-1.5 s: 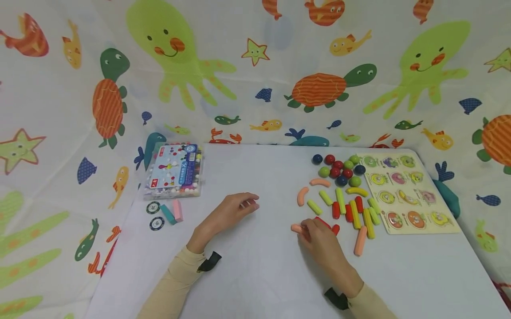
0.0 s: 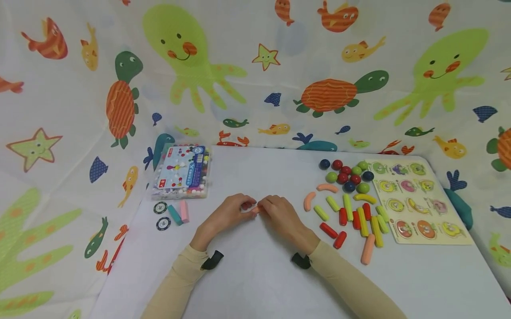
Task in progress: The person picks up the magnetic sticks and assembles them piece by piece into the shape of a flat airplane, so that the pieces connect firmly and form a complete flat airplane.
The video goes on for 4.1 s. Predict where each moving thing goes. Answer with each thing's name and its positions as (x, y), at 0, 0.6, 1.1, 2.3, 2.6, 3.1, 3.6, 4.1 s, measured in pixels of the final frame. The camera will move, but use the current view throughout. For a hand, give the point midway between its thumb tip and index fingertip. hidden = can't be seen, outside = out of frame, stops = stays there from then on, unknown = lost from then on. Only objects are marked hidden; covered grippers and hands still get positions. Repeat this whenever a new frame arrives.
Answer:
pink curved magnetic stick: (308, 200) (308, 200) (307, 199) (282, 207) (282, 205) (280, 207) stops
right hand: (254, 210) (294, 194) (302, 202) (276, 208) (277, 207) (275, 210) stops

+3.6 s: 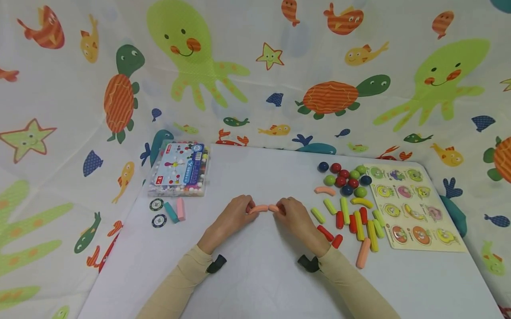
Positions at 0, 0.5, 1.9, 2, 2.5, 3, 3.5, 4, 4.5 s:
pink curved magnetic stick: (259, 208) (258, 209) (259, 207) (258, 207) (252, 222) (250, 224) (249, 223) (245, 221) (245, 221)
pink curved magnetic stick: (276, 208) (276, 207) (276, 209) (275, 208) (261, 206) (261, 205) (260, 204) (257, 202) (257, 201)
left hand: (252, 213) (252, 214) (253, 213) (253, 214) (254, 209) (255, 207) (252, 207) (249, 203) (248, 203)
right hand: (271, 212) (270, 208) (272, 212) (271, 211) (262, 206) (266, 199) (310, 188) (324, 200) (320, 199)

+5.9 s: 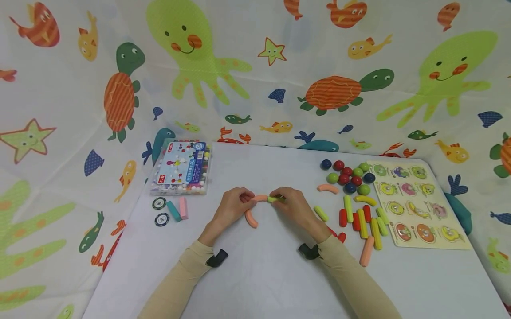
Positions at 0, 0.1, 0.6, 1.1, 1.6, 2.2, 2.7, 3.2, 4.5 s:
short light green magnetic stick: (321, 214) (321, 214) (321, 214) (321, 214) (321, 214) (321, 214) (321, 214) (321, 214) (300, 209)
left hand: (251, 201) (250, 201) (250, 201) (250, 201) (250, 201) (250, 201) (249, 200) (252, 210) (254, 222)
right hand: (267, 200) (266, 200) (266, 200) (266, 192) (271, 198) (272, 200) (273, 197) (308, 188) (292, 211)

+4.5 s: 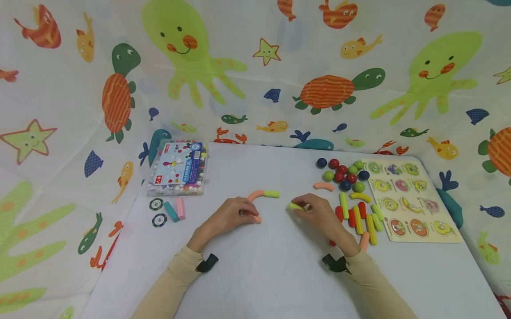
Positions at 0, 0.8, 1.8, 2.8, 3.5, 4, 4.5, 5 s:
short light green magnetic stick: (297, 206) (270, 221) (268, 213) (272, 219) (268, 219) (264, 219) stops
left hand: (252, 220) (252, 219) (252, 219) (253, 219) (250, 218) (247, 216) (246, 196) (252, 188)
right hand: (289, 209) (261, 224) (259, 215) (266, 223) (261, 222) (258, 222) (264, 213) (309, 173)

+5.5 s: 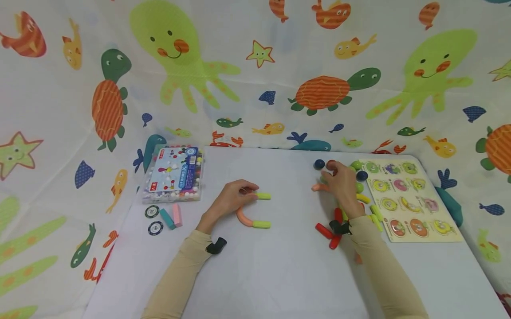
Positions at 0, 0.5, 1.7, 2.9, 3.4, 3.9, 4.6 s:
green magnetic ball: (326, 176) (325, 175) (279, 194) (275, 197) stops
left hand: (252, 194) (254, 195) (255, 195) (254, 195) (255, 205) (256, 217) (258, 224)
right hand: (321, 169) (321, 175) (275, 195) (270, 196) (295, 181) (352, 172) (355, 185)

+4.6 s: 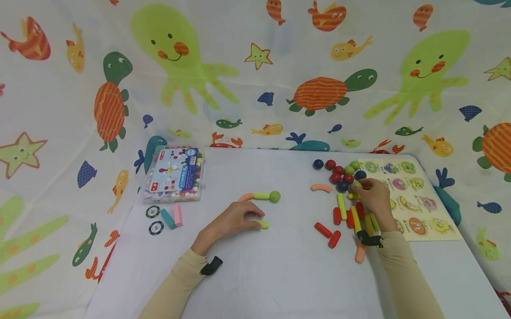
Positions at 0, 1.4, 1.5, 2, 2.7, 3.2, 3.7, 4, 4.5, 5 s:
green magnetic ball: (356, 186) (306, 194) (297, 203) (279, 223) (275, 225) stops
short red magnetic stick: (323, 229) (323, 229) (323, 229) (323, 229) (323, 229) (323, 229) (323, 229) (323, 229) (322, 227) (326, 204)
left hand: (257, 223) (258, 226) (257, 226) (257, 226) (258, 227) (258, 220) (252, 207) (249, 199) stops
right hand: (353, 184) (302, 194) (292, 203) (274, 224) (269, 227) (277, 219) (318, 198) (316, 220) (314, 228) (317, 206)

